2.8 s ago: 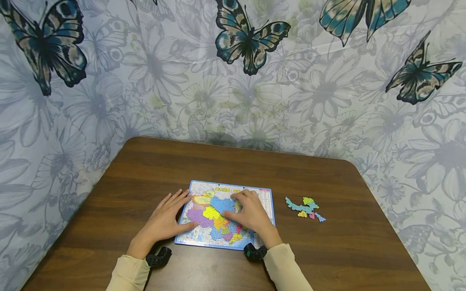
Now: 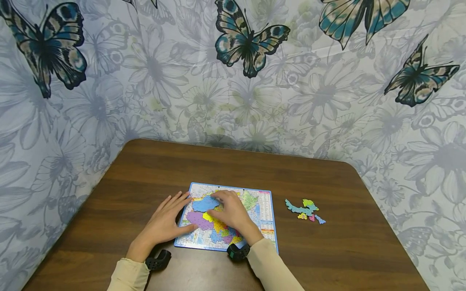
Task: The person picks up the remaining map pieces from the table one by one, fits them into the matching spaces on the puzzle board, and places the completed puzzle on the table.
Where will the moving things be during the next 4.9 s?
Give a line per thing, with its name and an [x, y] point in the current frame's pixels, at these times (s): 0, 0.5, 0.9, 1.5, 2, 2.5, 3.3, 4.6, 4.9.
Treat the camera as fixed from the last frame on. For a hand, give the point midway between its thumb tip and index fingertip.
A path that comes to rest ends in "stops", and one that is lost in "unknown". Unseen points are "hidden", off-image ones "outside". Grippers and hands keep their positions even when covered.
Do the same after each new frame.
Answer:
right hand: [208, 205] [205, 205] [207, 203] [205, 205] [203, 205] [203, 205] [204, 206] [221, 202] [230, 198]

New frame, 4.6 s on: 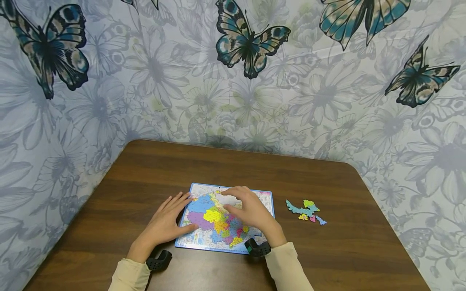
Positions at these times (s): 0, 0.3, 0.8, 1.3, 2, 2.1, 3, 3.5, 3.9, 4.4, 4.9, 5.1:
long teal map piece: [302, 211] [302, 211] [302, 211] [302, 211] [302, 211] [302, 211] [302, 211] [299, 210] [299, 209] [300, 212] [293, 206] [291, 206]
right hand: [222, 202] [230, 199] [248, 192] [265, 189] [282, 191] [284, 191] [295, 204] [296, 208] [296, 210] [295, 209] [291, 205] [289, 204]

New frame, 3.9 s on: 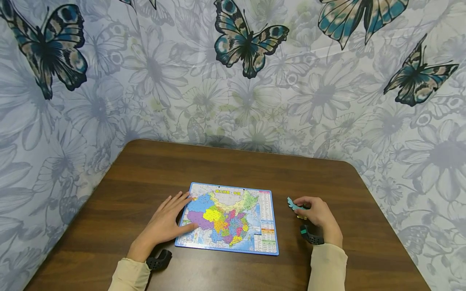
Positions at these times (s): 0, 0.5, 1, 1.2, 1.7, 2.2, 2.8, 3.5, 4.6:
long teal map piece: [298, 208] [298, 210] [292, 204] [289, 204] [289, 217] [282, 213] [271, 210] [250, 202] [237, 204]
right hand: [295, 209] [294, 208] [290, 204] [289, 203] [284, 204] [275, 202] [265, 201] [252, 201] [238, 206]

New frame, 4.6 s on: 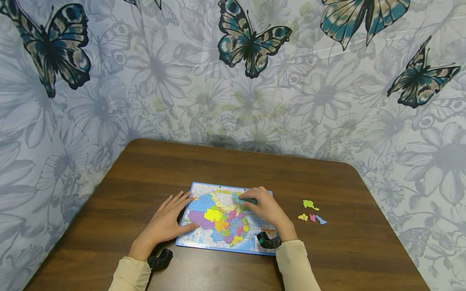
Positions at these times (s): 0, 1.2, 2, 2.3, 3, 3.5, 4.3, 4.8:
long teal map piece: [245, 200] [231, 205] [227, 207] stops
right hand: [240, 203] [227, 209] [224, 210] [225, 209] [226, 210] [223, 211] stops

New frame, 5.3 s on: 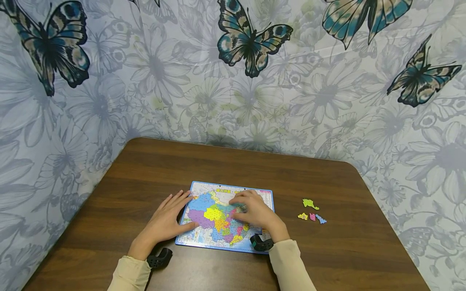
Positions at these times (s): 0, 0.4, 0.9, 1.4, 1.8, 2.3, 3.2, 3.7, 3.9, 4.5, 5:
right hand: [229, 212] [237, 207] [247, 198] [256, 195] [265, 193] [279, 191] [295, 190] [302, 194] [303, 196] [308, 198] [307, 200]

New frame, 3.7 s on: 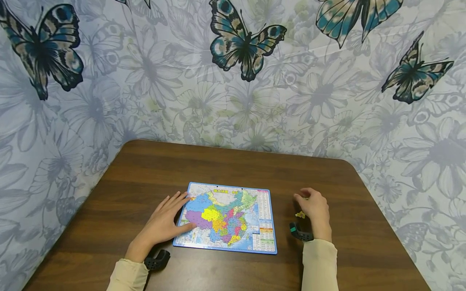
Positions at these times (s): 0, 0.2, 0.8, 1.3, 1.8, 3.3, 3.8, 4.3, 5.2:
lime green map piece: hidden hidden [306, 201] [305, 200] [305, 199] [302, 198] [299, 197] [293, 193] [279, 189]
right hand: [300, 194] [300, 196] [306, 198] [305, 199] [308, 199] [302, 200] [300, 198] [294, 195] [280, 191]

